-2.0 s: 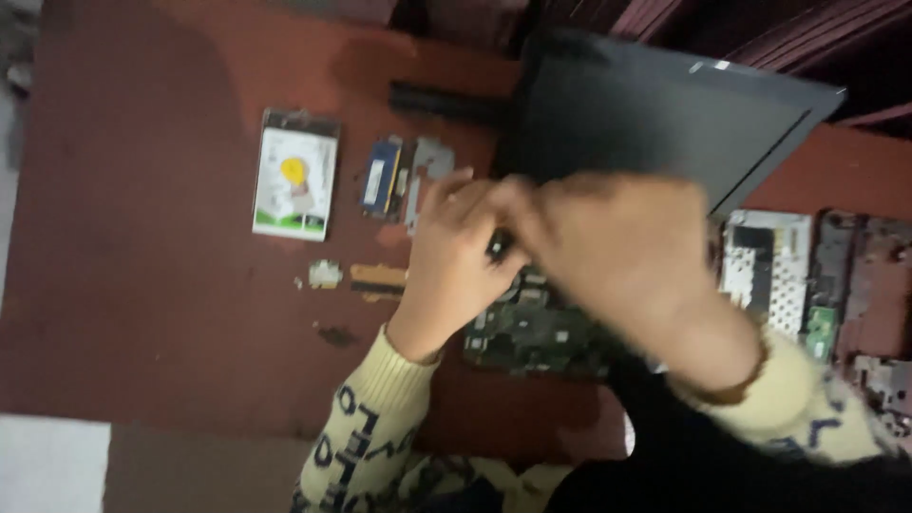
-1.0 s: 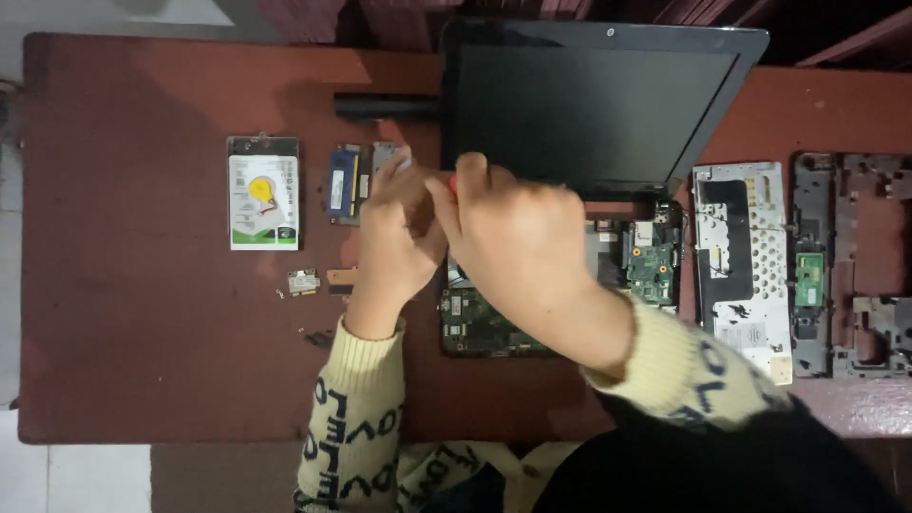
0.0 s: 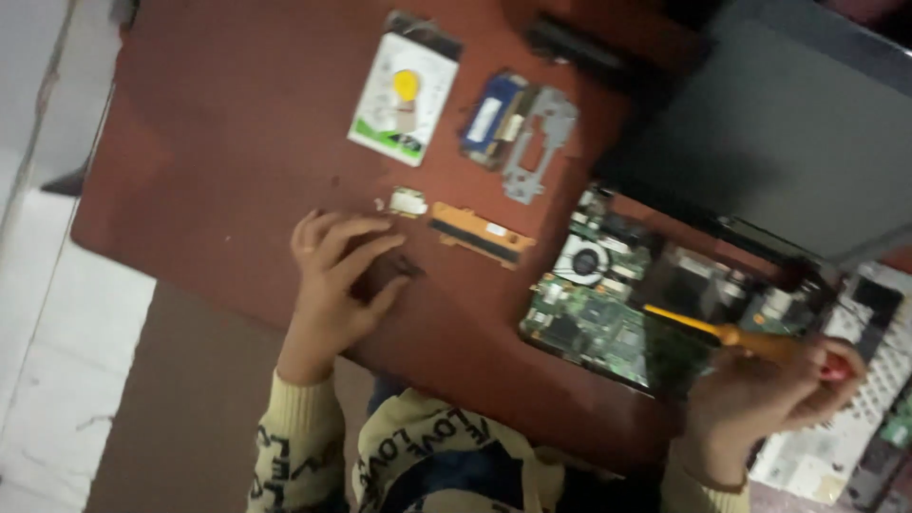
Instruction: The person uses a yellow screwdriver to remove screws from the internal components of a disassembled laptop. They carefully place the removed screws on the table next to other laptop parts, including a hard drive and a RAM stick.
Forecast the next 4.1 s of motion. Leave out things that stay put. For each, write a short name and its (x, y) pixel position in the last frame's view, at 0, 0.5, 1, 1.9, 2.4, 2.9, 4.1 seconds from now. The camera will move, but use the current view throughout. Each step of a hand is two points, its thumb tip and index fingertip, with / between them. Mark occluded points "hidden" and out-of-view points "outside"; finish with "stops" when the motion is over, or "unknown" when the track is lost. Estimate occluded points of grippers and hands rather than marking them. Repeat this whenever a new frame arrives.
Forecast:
yellow screwdriver with red cap: (748, 341) (738, 330) (731, 329) (804, 389) (801, 380) (784, 376) (826, 418)
small black screw: hidden hidden hidden (725, 302) (730, 303) (698, 304) (747, 408)
left hand: (405, 273)/(401, 241) (410, 278)/(406, 246) (418, 264)/(418, 268) (710, 298)/(709, 299) (717, 299)/(707, 296) (697, 301)/(697, 296) (679, 311)/(686, 316)
right hand: (817, 355)/(815, 357) (805, 337)/(800, 342) (793, 338)/(791, 336) (853, 431)/(893, 441) (874, 423)/(888, 422) (854, 417)/(886, 416) (875, 409)/(857, 448)

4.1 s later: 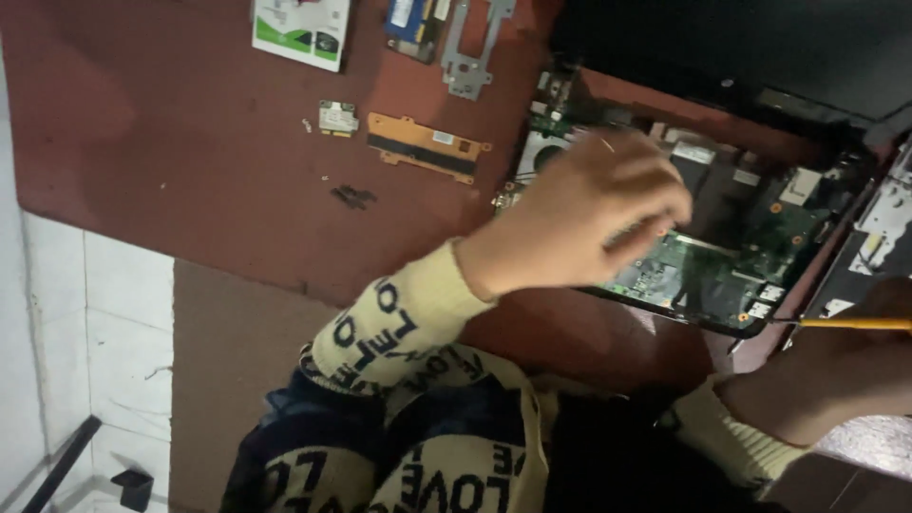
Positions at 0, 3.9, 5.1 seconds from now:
yellow screwdriver with red cap: (876, 323) outside outside
left hand: (673, 215)/(678, 221) (544, 145)/(544, 66) (553, 141)/(538, 66)

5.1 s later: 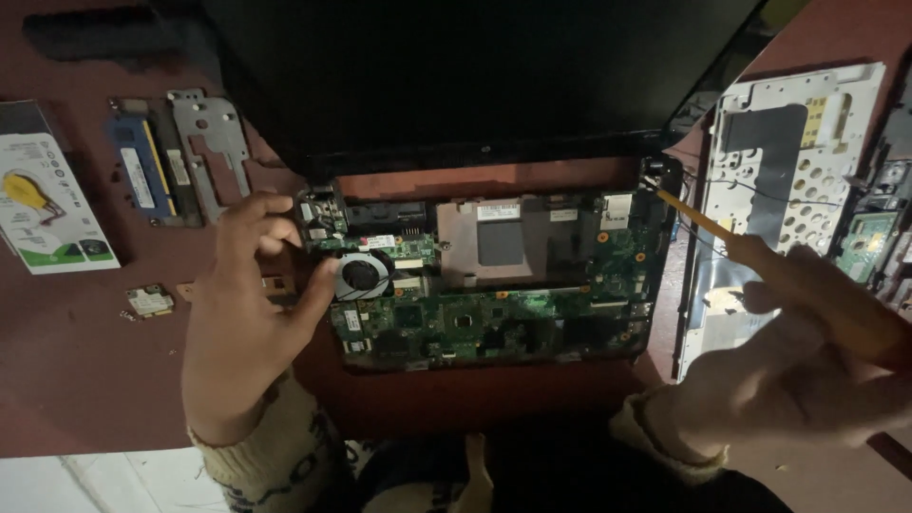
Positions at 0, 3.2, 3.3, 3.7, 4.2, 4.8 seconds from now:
yellow screwdriver with red cap: (781, 274) hidden (770, 182) (763, 237) (772, 253) (783, 242)
left hand: (334, 266)/(282, 203) (289, 246)/(279, 231) (290, 248)/(281, 233) (299, 246)/(290, 230) (291, 247)/(287, 224) (412, 245)/(408, 231)

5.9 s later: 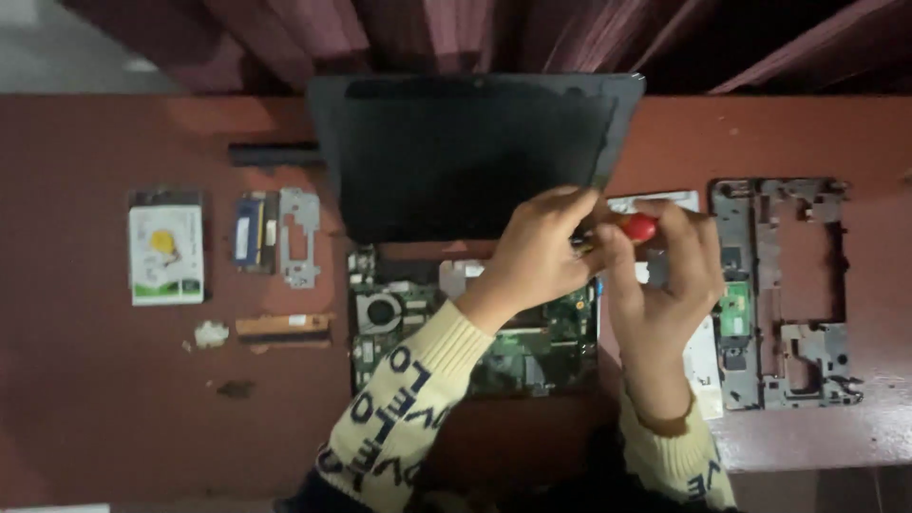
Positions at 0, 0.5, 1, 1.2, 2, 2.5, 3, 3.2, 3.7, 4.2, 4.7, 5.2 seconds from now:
yellow screwdriver with red cap: (621, 229) (660, 257) (674, 303) (679, 318) (423, 412) (421, 400) (423, 409) (421, 411) (412, 413) (417, 410) (532, 394) (681, 383)
left hand: (618, 243)/(602, 226) (652, 265)/(650, 249) (436, 385)/(424, 346) (402, 413)/(377, 363) (323, 429)/(331, 408) (225, 451)/(231, 435) (152, 403)/(135, 381) (153, 406)/(158, 376) (169, 404)/(174, 368) (171, 418)/(165, 386) (228, 427)/(195, 398) (331, 390)/(372, 394)
right hand: (604, 226)/(638, 206) (656, 253)/(666, 232) (752, 292)/(767, 288) (696, 304)/(701, 290) (440, 400)/(424, 388) (415, 383)/(420, 376) (429, 386)/(426, 385) (422, 386)/(424, 387) (409, 392)/(419, 388) (415, 393)/(419, 384) (500, 393)/(521, 368) (644, 388)/(665, 381)

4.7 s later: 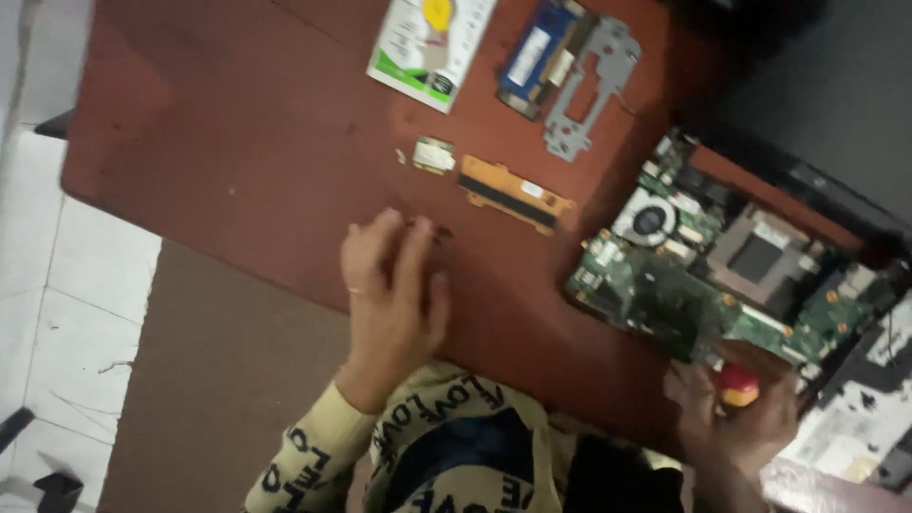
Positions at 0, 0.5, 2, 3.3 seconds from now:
yellow screwdriver with red cap: (737, 386) (882, 447) (872, 359) (858, 382)
left hand: (437, 271)/(432, 228) (565, 289)/(618, 318) (608, 345)/(591, 332) (591, 327)/(581, 312)
right hand: (693, 366)/(725, 352) (836, 431)/(847, 430) (842, 404)/(870, 370) (751, 382)/(752, 384)

